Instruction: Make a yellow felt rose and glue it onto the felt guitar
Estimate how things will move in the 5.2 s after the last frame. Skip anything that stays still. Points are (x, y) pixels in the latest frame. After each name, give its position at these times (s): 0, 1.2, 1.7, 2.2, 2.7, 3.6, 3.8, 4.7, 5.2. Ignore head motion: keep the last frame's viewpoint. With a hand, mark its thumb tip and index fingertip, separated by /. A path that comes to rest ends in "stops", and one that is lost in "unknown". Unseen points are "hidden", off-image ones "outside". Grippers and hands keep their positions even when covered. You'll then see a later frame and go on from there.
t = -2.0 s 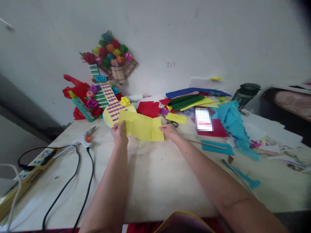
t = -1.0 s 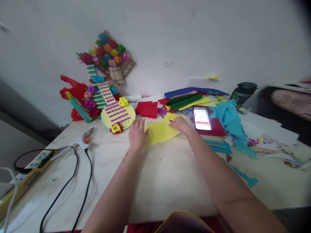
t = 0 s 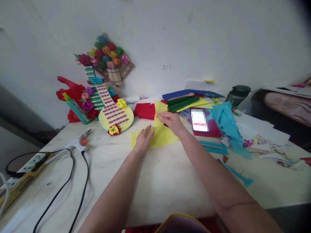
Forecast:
large yellow felt sheet: (159, 131) (146, 137) (149, 139) (148, 139) (149, 139) (154, 136) stops
left hand: (153, 131)/(151, 126) (138, 128)/(135, 130) (133, 141)/(131, 143) (131, 142)/(128, 144) (131, 143)/(129, 144) (131, 143)/(129, 144) (133, 143)/(128, 144) (136, 144)/(130, 146) (131, 141)/(128, 143)
right hand: (159, 117)/(156, 117) (154, 129)/(153, 125) (151, 135)/(149, 134) (152, 137)/(150, 135) (151, 138)/(149, 136) (141, 149)/(137, 142) unknown

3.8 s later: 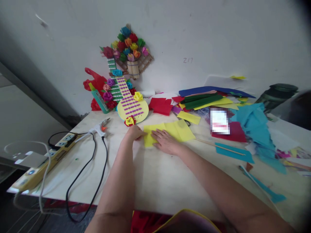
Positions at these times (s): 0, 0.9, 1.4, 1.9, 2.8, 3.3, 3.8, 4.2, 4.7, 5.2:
left hand: (146, 135)/(142, 136) (150, 136)/(144, 137) (145, 133)/(142, 134) (145, 135)/(143, 136) (148, 136)/(145, 139) (147, 133)/(146, 131) (153, 133)/(149, 133) (152, 131)/(150, 129) (151, 129)/(147, 128) (157, 129)/(150, 129)

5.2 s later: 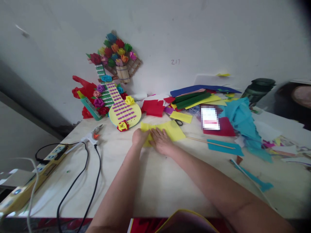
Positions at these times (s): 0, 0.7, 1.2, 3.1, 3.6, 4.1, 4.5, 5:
large yellow felt sheet: (163, 131) (164, 128) (161, 128) (156, 128) (153, 128) (143, 124) (134, 121) (134, 122)
black-handled scissors: (177, 121) (177, 121) (177, 121) (175, 122) (168, 121) (160, 128) (160, 134) (151, 133)
left hand: (150, 131)/(144, 132) (147, 130)/(145, 131) (148, 129)/(145, 132) (143, 127)/(141, 127) (143, 126)/(141, 127) unknown
right hand: (150, 140)/(151, 131) (151, 138)/(152, 129) (153, 136)/(154, 128) (174, 123)/(174, 123) (165, 120)/(166, 123) (160, 127)/(158, 130) (162, 135)/(161, 140) (153, 134)/(150, 137)

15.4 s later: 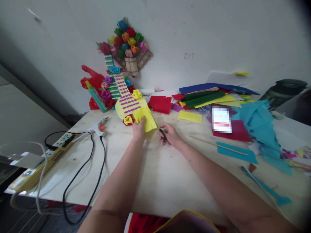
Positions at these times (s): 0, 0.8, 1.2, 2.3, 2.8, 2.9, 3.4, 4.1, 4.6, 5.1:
right hand: (156, 131)/(161, 128) (158, 130)/(159, 130) (157, 130)/(159, 132) (157, 131)/(159, 133) (158, 131)/(159, 133) (158, 131)/(159, 133) (156, 132)/(158, 134) (156, 133)/(157, 134) stops

